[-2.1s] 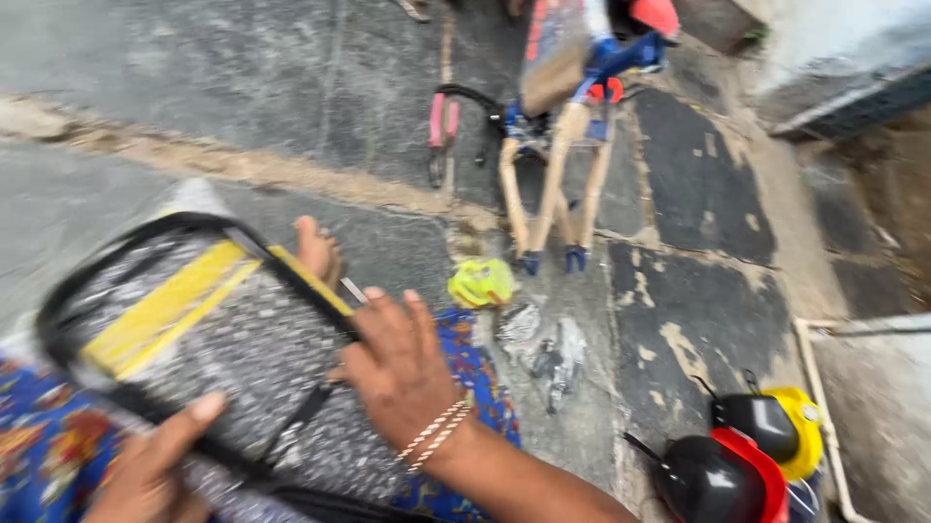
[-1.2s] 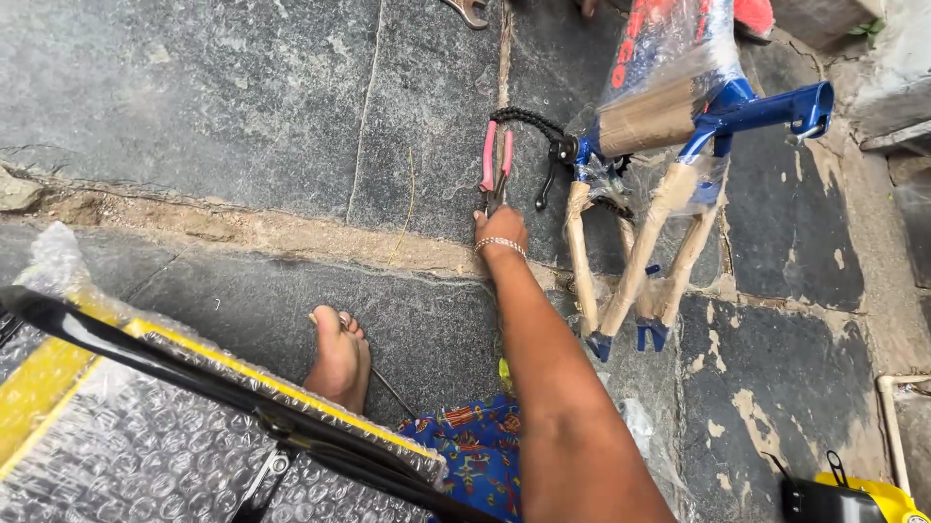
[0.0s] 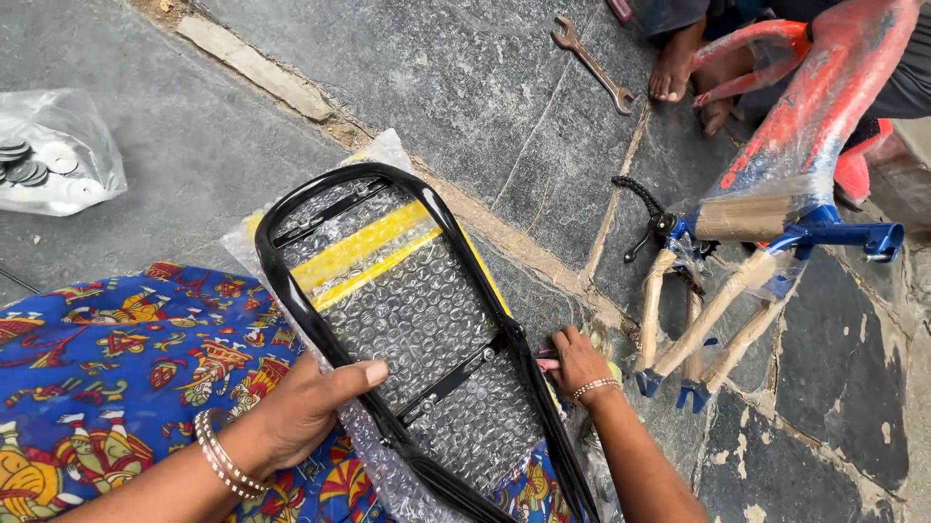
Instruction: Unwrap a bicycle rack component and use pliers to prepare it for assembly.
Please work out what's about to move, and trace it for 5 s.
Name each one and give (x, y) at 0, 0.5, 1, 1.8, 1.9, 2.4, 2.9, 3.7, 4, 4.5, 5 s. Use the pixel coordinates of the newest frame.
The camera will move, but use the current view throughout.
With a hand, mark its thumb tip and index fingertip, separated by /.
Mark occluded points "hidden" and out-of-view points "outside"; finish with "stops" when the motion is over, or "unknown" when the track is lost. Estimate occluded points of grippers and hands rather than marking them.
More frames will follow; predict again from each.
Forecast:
black bicycle rack with bubble-wrapped pads: (407, 320) (314, 268) (307, 276) (312, 290) (313, 291) (319, 282) (317, 280) (322, 273) stops
pink-handled pliers: (550, 365) (648, 375) (526, 460) (477, 446) (476, 447) (479, 461) (476, 440) (483, 465) (470, 437) stops
left hand: (376, 370)/(398, 335) (349, 366)/(356, 309) (385, 393)/(374, 345) (377, 411)/(365, 348) (378, 411)/(367, 348) (379, 403)/(365, 344) stops
right hand: (554, 363)/(553, 345) (624, 408)/(651, 395) outside/(541, 506) (512, 502)/(514, 477) (514, 505)/(510, 477) outside/(506, 520) (512, 521)/(509, 481) outside outside/(501, 496) outside/(514, 488) outside/(508, 488)

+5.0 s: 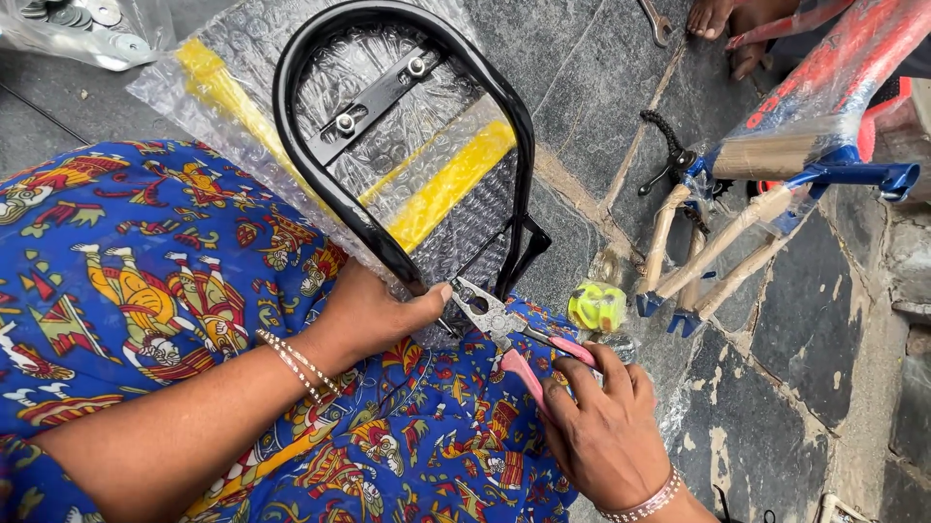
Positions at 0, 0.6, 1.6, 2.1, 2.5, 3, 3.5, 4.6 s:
pink-handled pliers: (519, 337) (517, 364) (515, 344) (530, 364) (525, 334) (523, 330) stops
left hand: (445, 292)/(437, 236) (443, 284)/(434, 233) (443, 288)/(437, 231) (437, 282)/(432, 240) (442, 280)/(432, 248) (443, 281)/(435, 235) (444, 281)/(435, 242) (438, 273)/(430, 234)
right hand: (548, 423)/(548, 385) (534, 450)/(528, 431) (535, 433)/(532, 411) (539, 458)/(538, 432) (551, 406)/(555, 375) (563, 397)/(559, 360) (555, 396)/(557, 363) (554, 401)/(555, 370)

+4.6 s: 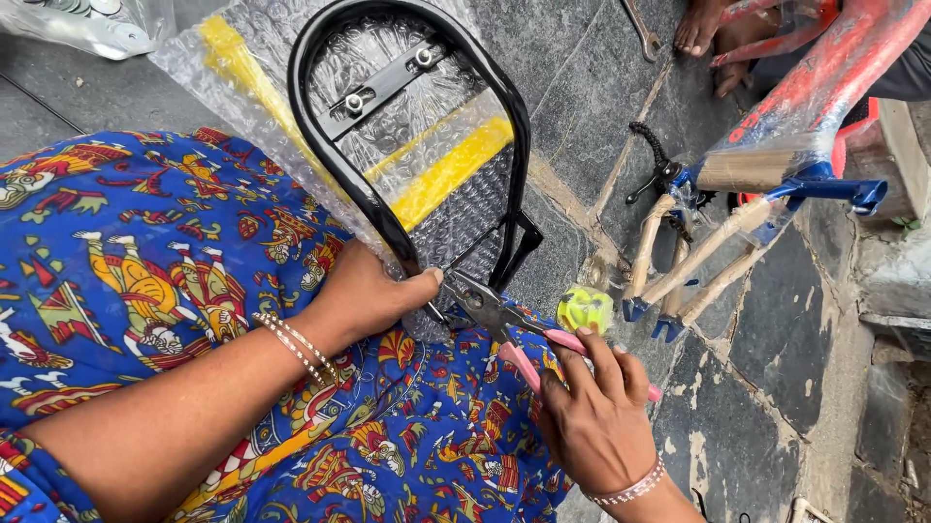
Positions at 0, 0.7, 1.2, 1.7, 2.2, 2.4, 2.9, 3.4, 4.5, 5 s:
pink-handled pliers: (516, 330) (511, 323) (495, 351) (526, 340) (514, 324) (508, 330) (490, 348) (521, 345) (497, 343) (518, 345)
right hand: (546, 404)/(548, 373) (546, 402)/(548, 381) (560, 402)/(534, 406) (546, 427)/(553, 403) (548, 386)/(550, 362) (531, 410)/(534, 390) (557, 400)/(536, 414) (542, 439)/(543, 417) (545, 398)/(525, 402) (531, 442)/(535, 412)

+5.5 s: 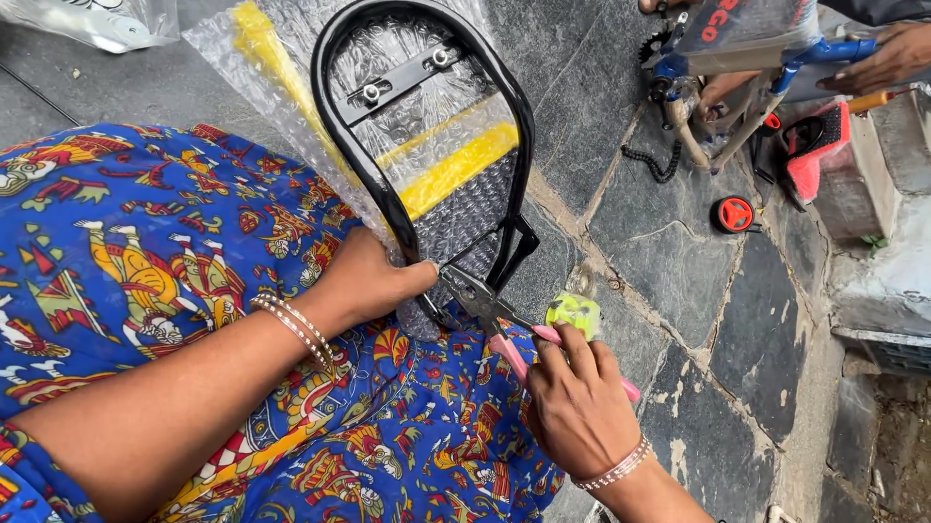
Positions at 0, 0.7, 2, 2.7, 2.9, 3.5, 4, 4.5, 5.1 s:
pink-handled pliers: (508, 323) (510, 324) (510, 349) (500, 330) (486, 339) (514, 367) (537, 316) (532, 302) (534, 325)
left hand: (430, 269)/(421, 254) (434, 271)/(424, 255) (426, 270)/(427, 238) (428, 271)/(426, 237) (426, 271)/(425, 239) (422, 274)/(426, 236) (423, 274)/(427, 227) (423, 276)/(428, 230) (425, 273)/(428, 234)
right hand: (534, 400)/(540, 366) (542, 391)/(543, 360) (523, 443)/(526, 415) (522, 408)/(523, 382) (509, 424)/(505, 418) (518, 454)/(513, 436) (547, 403)/(557, 378) (542, 395)/(546, 369) (537, 416)/(545, 393)

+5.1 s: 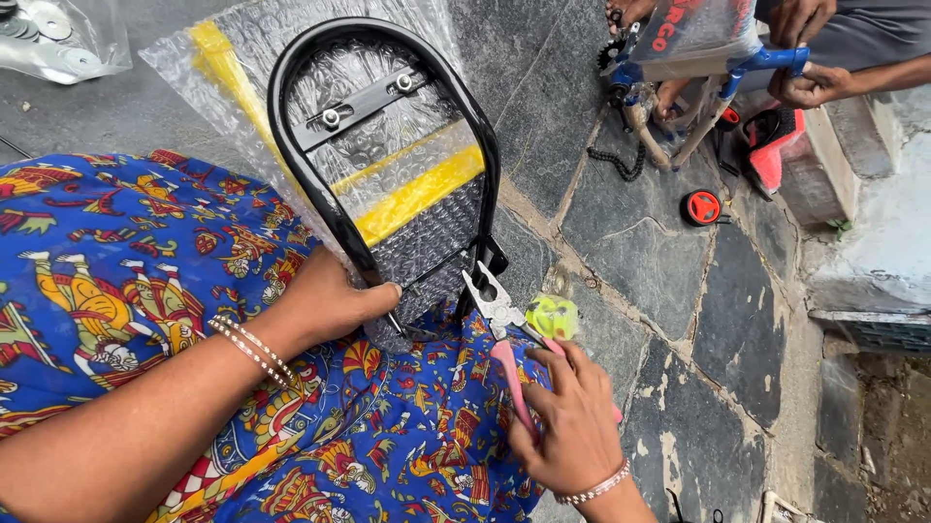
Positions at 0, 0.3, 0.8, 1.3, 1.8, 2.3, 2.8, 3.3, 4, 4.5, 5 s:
pink-handled pliers: (509, 331) (509, 310) (493, 335) (506, 310) (507, 315) (512, 332) (502, 311) (497, 318) (511, 316) (501, 322) (509, 433)
right hand: (518, 423)/(525, 399) (530, 395)/(539, 369) (527, 425)/(506, 418) (525, 393)/(535, 369) (517, 417)/(515, 405) (539, 428)/(536, 403) (528, 403)/(532, 374) (519, 407)/(519, 394) (526, 404)/(536, 378) (540, 392)/(527, 389) (504, 504)/(513, 489)

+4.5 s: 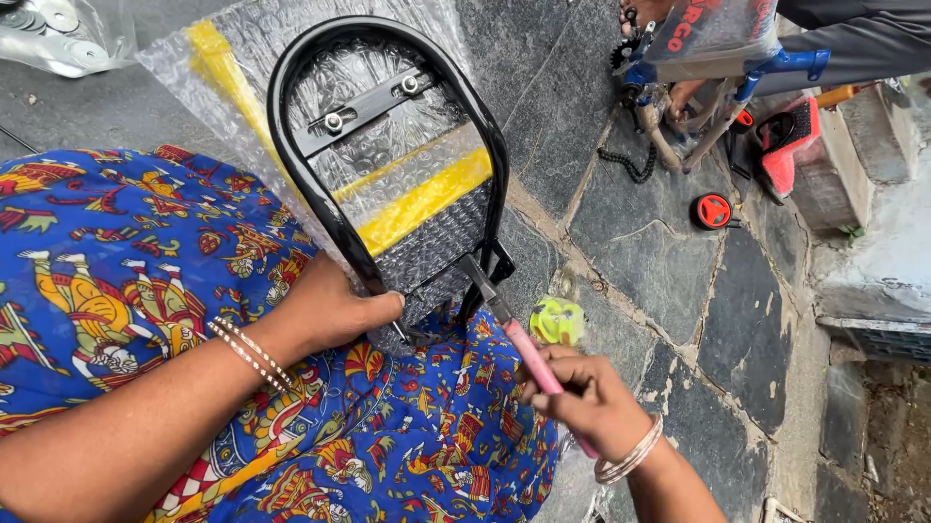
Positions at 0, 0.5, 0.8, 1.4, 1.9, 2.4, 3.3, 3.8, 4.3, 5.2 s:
black bicycle rack with bubble-wrapped pads: (393, 167) (387, 163) (390, 172) (390, 177) (384, 179) (394, 171) (405, 176) (405, 179) (400, 177) (401, 190)
pink-handled pliers: (512, 328) (516, 439) (510, 460) (510, 460) (510, 460) (509, 455) (535, 371) (533, 310) (534, 308) (515, 344)
left hand: (400, 298)/(406, 248) (395, 293)/(398, 243) (395, 299)/(400, 244) (399, 307)/(402, 253) (399, 307)/(401, 257) (407, 303)/(403, 250) (410, 308)/(408, 264) (417, 309)/(413, 263) (418, 307)/(413, 259) (408, 319)/(408, 279)
right hand: (549, 398)/(535, 395) (509, 509)/(518, 494) (537, 430)/(538, 425) (474, 271)/(481, 264) (472, 274)/(485, 265) (501, 503)/(515, 485) (524, 427)/(532, 397) (545, 357)/(548, 335) (559, 355)/(553, 321) (528, 414)/(513, 393)

